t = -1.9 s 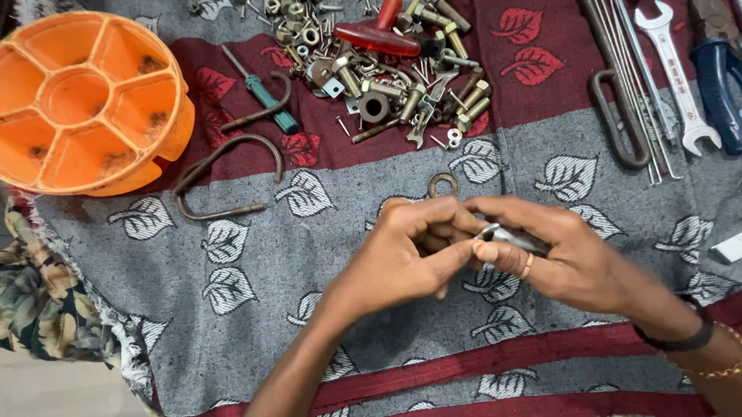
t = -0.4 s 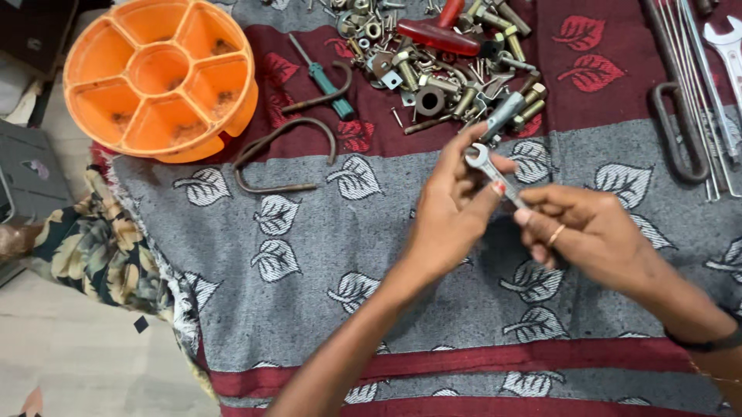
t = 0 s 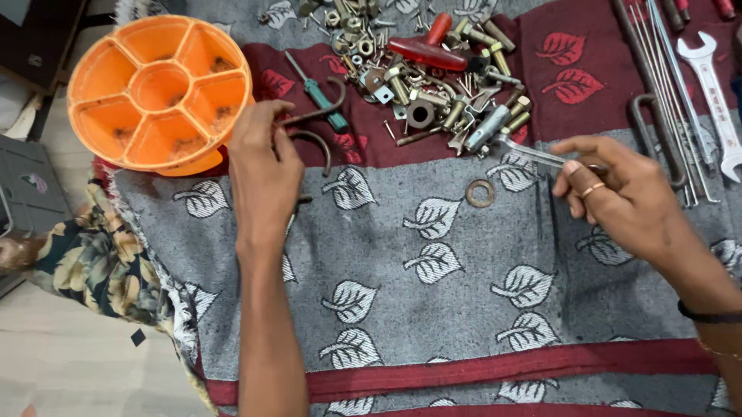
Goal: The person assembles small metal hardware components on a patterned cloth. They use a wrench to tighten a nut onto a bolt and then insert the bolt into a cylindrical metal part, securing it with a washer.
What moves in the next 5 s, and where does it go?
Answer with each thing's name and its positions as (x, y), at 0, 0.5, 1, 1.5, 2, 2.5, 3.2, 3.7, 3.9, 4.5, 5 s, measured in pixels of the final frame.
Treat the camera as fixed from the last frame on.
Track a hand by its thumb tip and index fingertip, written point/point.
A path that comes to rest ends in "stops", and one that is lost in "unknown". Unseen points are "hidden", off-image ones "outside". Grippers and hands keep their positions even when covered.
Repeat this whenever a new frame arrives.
small silver open-end wrench: (543, 156) (520, 150) (513, 159) (517, 156) (516, 159) (518, 153) (548, 151) stops
rusty J-shaped hook: (322, 111) (331, 81) (345, 136) (307, 135) (261, 151) (268, 156) (278, 163) stops
green-handled screwdriver: (318, 96) (318, 96) (318, 96) (318, 96) (308, 91) (303, 50) (525, 198) (502, 209) (510, 192) outside outside
left hand: (276, 130)/(283, 107) (318, 132)/(320, 83) (358, 137)/(328, 141) (314, 141)/(297, 128) (336, 123)/(328, 110) (295, 116)/(301, 86) (446, 193)/(461, 185) (447, 187)/(458, 176) (446, 181)/(453, 146) (466, 205)/(474, 188) (468, 207)/(474, 188)
right hand: (571, 172)/(556, 154) (535, 183)/(538, 159) (522, 192)/(524, 172) (526, 192)/(526, 174) (525, 190)/(525, 174) (525, 186)/(527, 169) (520, 211)/(526, 199) (494, 253)/(493, 223) (495, 241)/(486, 218) outside outside

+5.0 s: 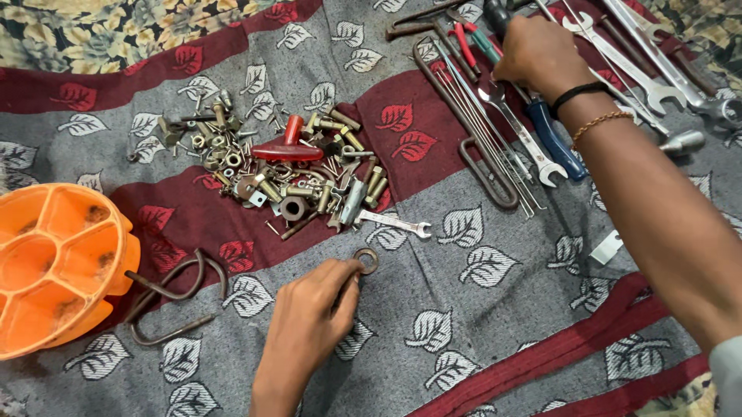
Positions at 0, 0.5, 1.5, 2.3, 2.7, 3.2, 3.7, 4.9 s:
small silver open-end wrench: (394, 222) (394, 222) (359, 233) (382, 239) (395, 241) (382, 263) stops
green-handled screwdriver: (486, 47) (486, 46) (476, 105) stops
large dark brown hex nut: (293, 208) (293, 208) (293, 208) (284, 214) (275, 225) (341, 240) (342, 240) (354, 244)
left hand: (356, 282)/(356, 264) (355, 283)/(356, 265) (284, 249)/(271, 220) (294, 232)/(269, 200) (271, 241)/(265, 207) (343, 257)/(343, 223) (351, 260)/(343, 226) (354, 264)/(342, 231)
right hand: (497, 76)/(515, 51) (499, 64)/(514, 53) (396, 249)/(383, 227) (401, 248)/(400, 226) (403, 243)/(402, 232) (397, 267)/(393, 257) (397, 267)/(392, 253) (390, 267)/(385, 263)

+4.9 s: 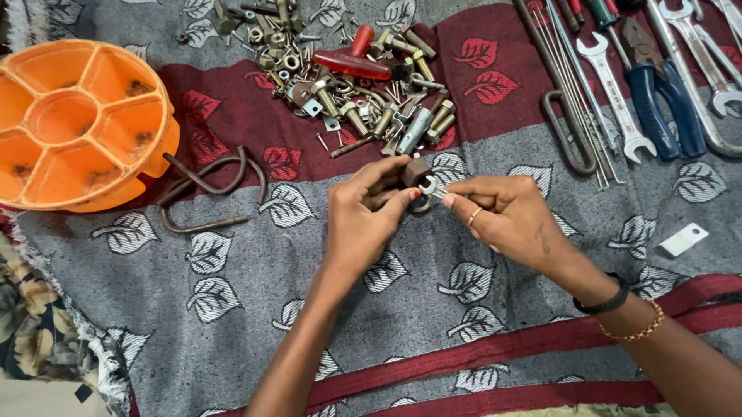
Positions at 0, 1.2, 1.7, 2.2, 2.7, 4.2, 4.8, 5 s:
small silver open-end wrench: (452, 195) (454, 193) hidden hidden hidden (448, 201) (456, 163) (459, 178)
large dark brown hex nut: (416, 173) (430, 169) (454, 181) (457, 196) (459, 207) (416, 184) (337, 171) (304, 150)
left hand: (413, 194)/(406, 156) (425, 196)/(421, 165) (438, 205)/(439, 182) (448, 218)/(440, 170) (445, 232)/(462, 186) (414, 206)/(415, 164) (336, 186)/(336, 148) (307, 163)/(295, 132)
right hand: (450, 204)/(442, 200) (459, 196)/(451, 206) (472, 200)/(461, 189) (460, 224)/(452, 178) (443, 230)/(438, 169) (436, 220)/(423, 202) (474, 176)/(472, 165) (466, 154)/(470, 146)

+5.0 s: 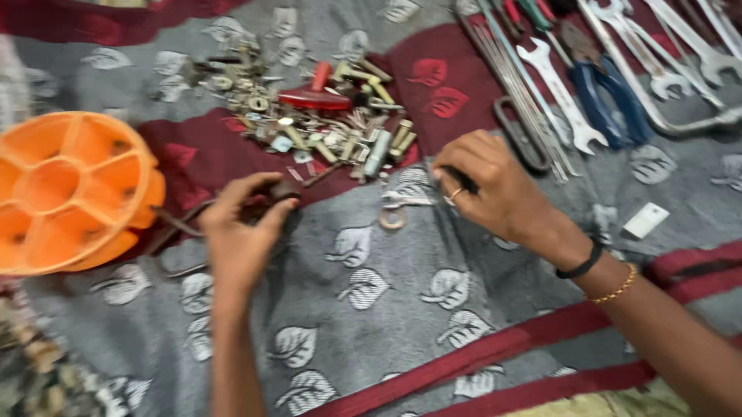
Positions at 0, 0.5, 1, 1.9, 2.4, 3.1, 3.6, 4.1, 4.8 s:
large dark brown hex nut: (285, 190) (310, 192) (305, 190) (302, 200) (304, 200) (298, 203) (301, 200) (295, 188) (332, 194)
red T-handle tool: (315, 97) (317, 82) outside outside outside outside outside (723, 104) (723, 104)
left hand: (290, 202)/(276, 175) (322, 199)/(311, 173) (315, 197)/(307, 173) (316, 200)/(307, 184) (315, 201)/(306, 186) (310, 204)/(302, 190) (312, 199)/(304, 187) (309, 193)/(296, 172) (340, 198)/(330, 176)
right hand: (438, 177)/(440, 170) (332, 91)/(339, 72) outside outside outside outside outside (522, 178)/(536, 146) (416, 225)/(419, 202)

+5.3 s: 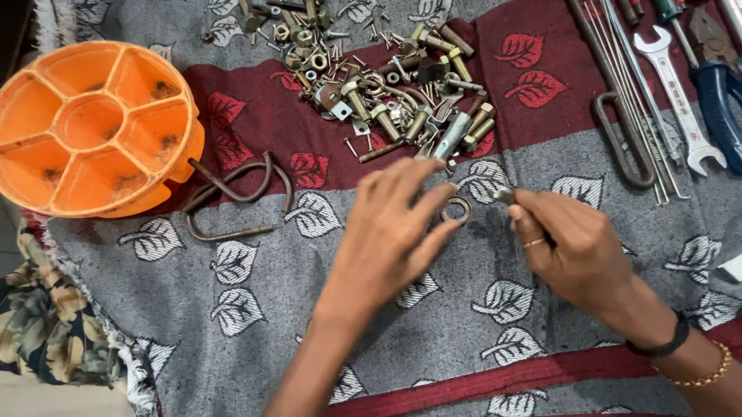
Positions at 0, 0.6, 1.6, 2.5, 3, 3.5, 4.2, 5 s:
small silver open-end wrench: (516, 202) hidden (530, 245) stops
large dark brown hex nut: (405, 184) (410, 185) (471, 232) (479, 238) (488, 235) (483, 236) stops
metal ring washer: (454, 211) (457, 211) (484, 229) stops
brass hex bolt: (479, 133) (479, 133) (479, 133) hidden hidden hidden (526, 179) (596, 242)
left hand: (450, 228)/(448, 184) (418, 203)/(414, 149) (477, 253)/(479, 190) (500, 270)/(478, 200) (504, 262)/(494, 209) (493, 258)/(490, 214) (492, 260)/(484, 214) (487, 259)/(479, 217)
right hand: (512, 213)/(515, 198) (477, 239)/(470, 205) (490, 242)/(491, 207) (487, 174)/(481, 135) (481, 170)/(473, 127) (503, 169)/(489, 145) (525, 188)/(523, 176) (562, 242)/(564, 226)

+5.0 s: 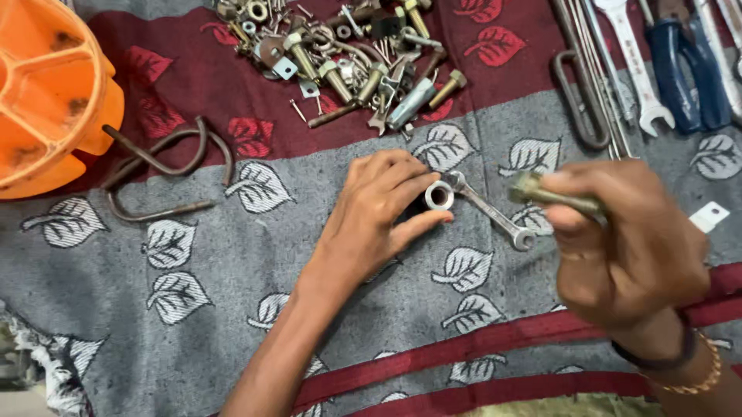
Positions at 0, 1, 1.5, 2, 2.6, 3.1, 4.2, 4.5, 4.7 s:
large dark brown hex nut: (436, 198) (436, 198) (433, 199) (429, 197) (432, 193) (380, 145) stops
metal ring washer: (439, 196) (438, 196) (436, 198) (432, 195) (435, 191) (384, 142) stops
brass hex bolt: (556, 197) (504, 196) (457, 209) (500, 177) (486, 185) (525, 149) (530, 142) stops
left hand: (444, 222)/(433, 177) (437, 220)/(439, 179) (432, 220)/(436, 180) (430, 216)/(438, 173) (435, 215)/(436, 176) (396, 167)/(382, 128) (396, 167)/(377, 123) (397, 166)/(377, 126) (394, 168)/(375, 132)
right hand: (522, 200)/(524, 182) (498, 205)/(499, 184) (461, 208)/(449, 201) (489, 179)/(495, 162) (477, 189)/(481, 175) (511, 145)/(522, 138) (524, 137)/(531, 122) (533, 138)/(542, 125) (522, 164)/(534, 161)

